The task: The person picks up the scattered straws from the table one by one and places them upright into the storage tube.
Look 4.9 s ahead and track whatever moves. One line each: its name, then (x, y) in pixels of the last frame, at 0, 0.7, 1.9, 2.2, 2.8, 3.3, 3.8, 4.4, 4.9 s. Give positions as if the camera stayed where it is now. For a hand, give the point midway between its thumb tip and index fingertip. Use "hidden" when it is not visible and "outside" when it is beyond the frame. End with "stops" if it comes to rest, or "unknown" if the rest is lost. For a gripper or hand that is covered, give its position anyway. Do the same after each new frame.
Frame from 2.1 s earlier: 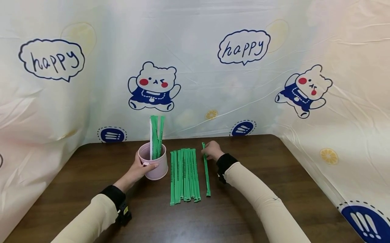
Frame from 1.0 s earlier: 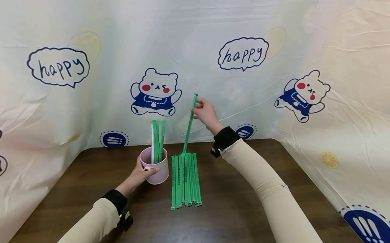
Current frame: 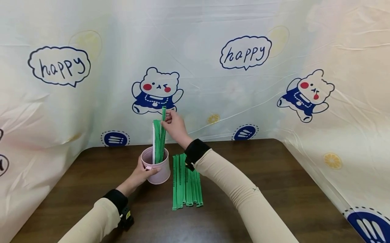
green paper-wrapped straw: (162, 135) (161, 147) (163, 147) (163, 147) (163, 147) (163, 147) hidden hidden hidden
green paper-wrapped straw: (199, 180) (199, 180) (199, 180) (199, 178) (200, 179) (202, 178) (204, 160) (203, 125) (177, 113)
right hand: (156, 117) (154, 135) (192, 155) (192, 159) (194, 160) (191, 160) (199, 137) (199, 103) (174, 91)

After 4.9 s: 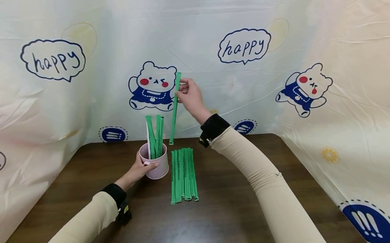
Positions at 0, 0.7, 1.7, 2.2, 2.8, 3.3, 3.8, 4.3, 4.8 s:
green paper-wrapped straw: (175, 109) (159, 129) (158, 142) hidden hidden hidden hidden hidden hidden
green paper-wrapped straw: (194, 174) (194, 174) (194, 174) (194, 174) (194, 173) (195, 173) (198, 171) (200, 151) (198, 125)
right hand: (172, 86) (154, 113) (165, 125) (183, 136) (186, 153) (189, 156) (190, 154) (192, 131) (194, 106)

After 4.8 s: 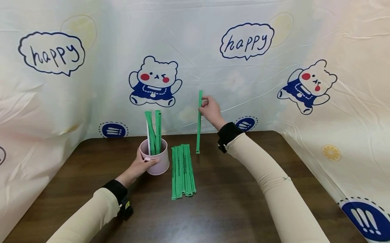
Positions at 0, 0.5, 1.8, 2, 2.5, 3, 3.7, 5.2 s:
green paper-wrapped straw: (199, 122) (190, 108) (158, 131) (158, 137) (161, 137) (161, 137) (161, 137) hidden
green paper-wrapped straw: (192, 169) (192, 169) (192, 169) (192, 169) (192, 169) (192, 169) (192, 168) (194, 130)
right hand: (195, 102) (186, 87) (153, 115) (153, 123) (159, 124) (177, 137) (186, 151) (187, 113)

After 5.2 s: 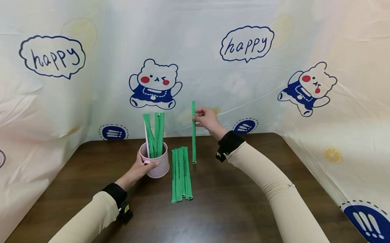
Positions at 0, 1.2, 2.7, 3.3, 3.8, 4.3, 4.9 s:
green paper-wrapped straw: (194, 132) (176, 112) (158, 141) hidden hidden hidden hidden
right hand: (187, 115) (173, 93) (151, 135) (179, 146) (185, 157) (182, 159) (183, 147)

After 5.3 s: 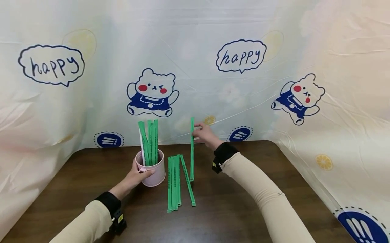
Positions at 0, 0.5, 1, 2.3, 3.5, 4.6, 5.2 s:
green paper-wrapped straw: (192, 149) (189, 125) (164, 127) (159, 148) hidden hidden hidden
green paper-wrapped straw: (188, 180) (188, 180) (188, 180) (188, 180) (194, 164) (176, 119) (158, 127)
right hand: (187, 130) (185, 107) (163, 111) (166, 140) (186, 146) (173, 104) (154, 114)

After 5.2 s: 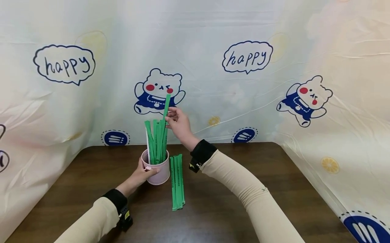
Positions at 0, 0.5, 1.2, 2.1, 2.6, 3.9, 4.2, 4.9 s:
green paper-wrapped straw: (165, 126) (160, 137) (159, 147) hidden hidden hidden hidden hidden
green paper-wrapped straw: (182, 179) (182, 179) (182, 179) (182, 178) (185, 179) (194, 123) (189, 108) (163, 108)
right hand: (160, 113) (155, 126) (156, 138) (176, 161) (179, 164) (190, 111) (185, 98) (157, 99)

